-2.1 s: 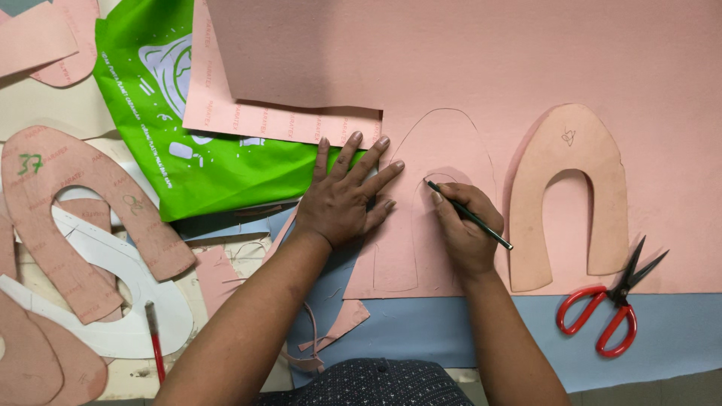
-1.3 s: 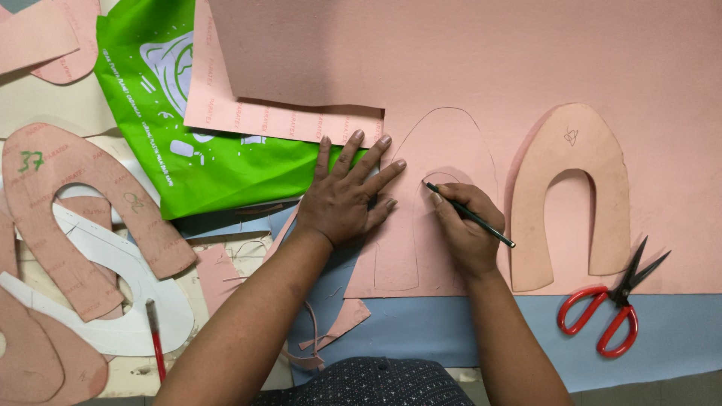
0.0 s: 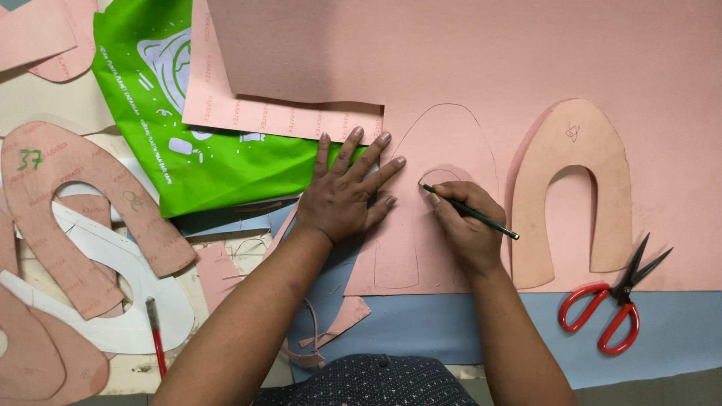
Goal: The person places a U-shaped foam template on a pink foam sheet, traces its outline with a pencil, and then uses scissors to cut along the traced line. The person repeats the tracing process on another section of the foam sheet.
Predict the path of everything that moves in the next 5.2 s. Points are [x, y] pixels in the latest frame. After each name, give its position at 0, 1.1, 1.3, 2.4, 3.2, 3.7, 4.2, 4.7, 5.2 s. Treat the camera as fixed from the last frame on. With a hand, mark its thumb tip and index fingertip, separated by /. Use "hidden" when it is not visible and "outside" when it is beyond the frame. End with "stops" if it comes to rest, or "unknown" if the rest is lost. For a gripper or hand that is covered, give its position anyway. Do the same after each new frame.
right hand: [435, 197]/[438, 190] [432, 201]/[435, 196] [432, 203]/[433, 199] [435, 206]/[435, 197] [435, 208]/[436, 203] [435, 212]/[435, 206] [435, 213]/[434, 208] stops

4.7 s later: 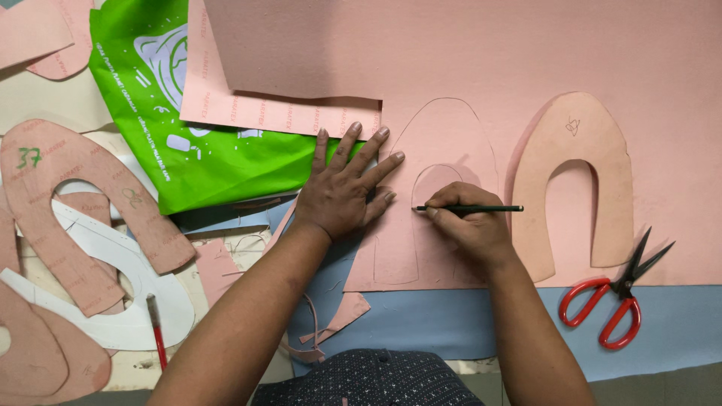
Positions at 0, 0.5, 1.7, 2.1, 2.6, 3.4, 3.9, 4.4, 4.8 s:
right hand: [432, 212]/[432, 209] [431, 211]/[431, 208] [434, 211]/[433, 207] [433, 214]/[432, 209] [434, 216]/[434, 213] [440, 189]/[440, 180] [437, 192]/[437, 184] stops

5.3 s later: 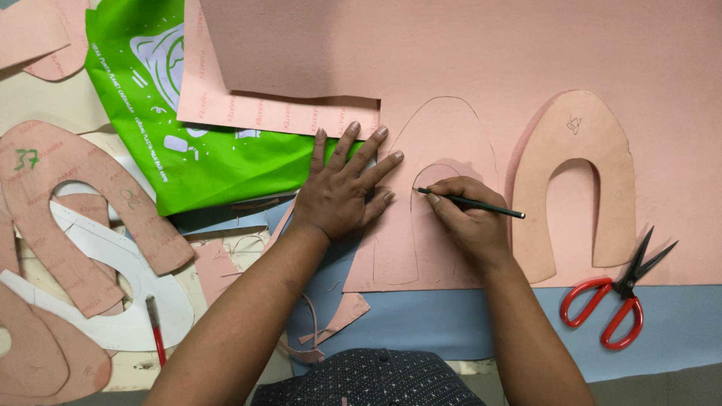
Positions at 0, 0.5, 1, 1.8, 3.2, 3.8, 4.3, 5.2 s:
dark green pencil: [469, 202] [469, 203] [476, 201] [471, 202] [564, 198] [536, 178] [525, 163] [523, 165]
right hand: [434, 199]/[434, 191] [434, 202]/[433, 196] [441, 193]/[441, 184] [436, 193]/[438, 183] [514, 188]/[520, 179] [490, 181]/[489, 174] [480, 175]/[481, 169] [479, 178]/[480, 171]

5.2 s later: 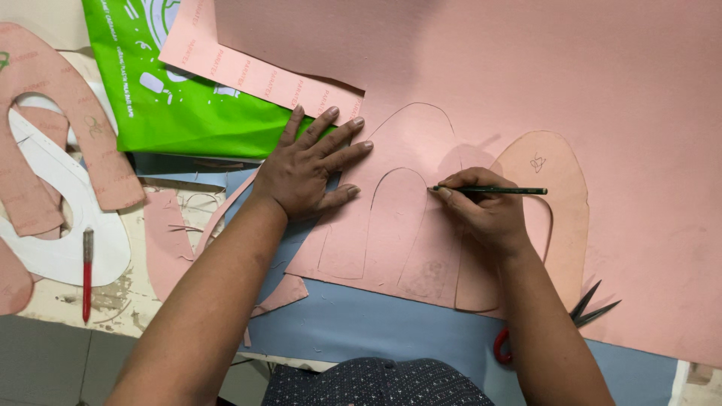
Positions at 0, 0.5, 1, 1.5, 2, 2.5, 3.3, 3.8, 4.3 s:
dark green pencil: [489, 189] [505, 200] [493, 223] [484, 234] stops
peach U-shaped foam template: [535, 182] [535, 182] [534, 199] stops
right hand: [445, 192]/[447, 186] [459, 198]/[462, 193] [455, 217]/[457, 211] [449, 226]/[453, 221] [448, 224]/[450, 218] [446, 227]/[450, 223] [445, 231]/[447, 229] [446, 229]/[448, 227] [449, 225]/[450, 221]

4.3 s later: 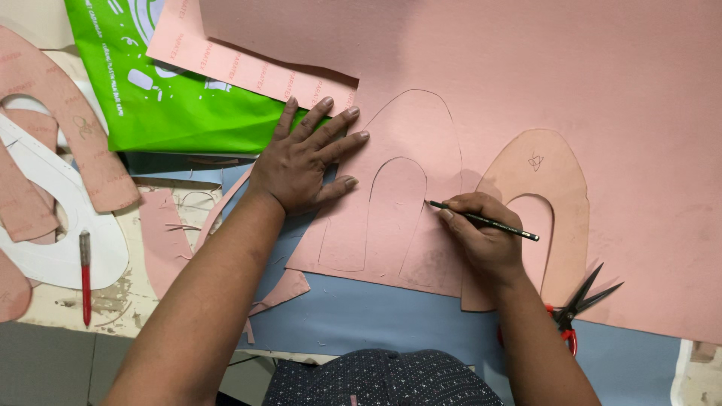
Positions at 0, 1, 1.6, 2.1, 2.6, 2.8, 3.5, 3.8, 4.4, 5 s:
dark green pencil: [483, 220] [482, 221] [486, 203] stops
right hand: [448, 214]/[450, 210] [448, 216]/[449, 210] [451, 197]/[453, 188] [450, 196]/[451, 190] [449, 198]/[451, 192] [450, 198]/[452, 194] [449, 202]/[451, 198] stops

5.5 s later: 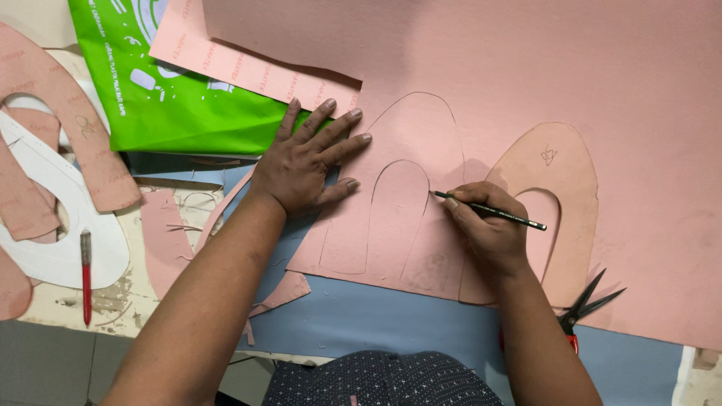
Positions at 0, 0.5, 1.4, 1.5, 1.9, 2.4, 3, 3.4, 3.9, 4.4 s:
dark green pencil: [489, 210] [487, 208] [496, 162] [492, 156] [485, 159] stops
peach U-shaped foam template: [543, 179] [543, 179] [552, 146] stops
right hand: [452, 203]/[454, 201] [451, 200]/[453, 193] [454, 168]/[456, 157] [451, 169]/[452, 156] [443, 170]/[445, 161] [444, 171]/[445, 164] [445, 172]/[447, 167] [447, 174]/[449, 169] [447, 177]/[448, 173] [446, 172]/[446, 164]

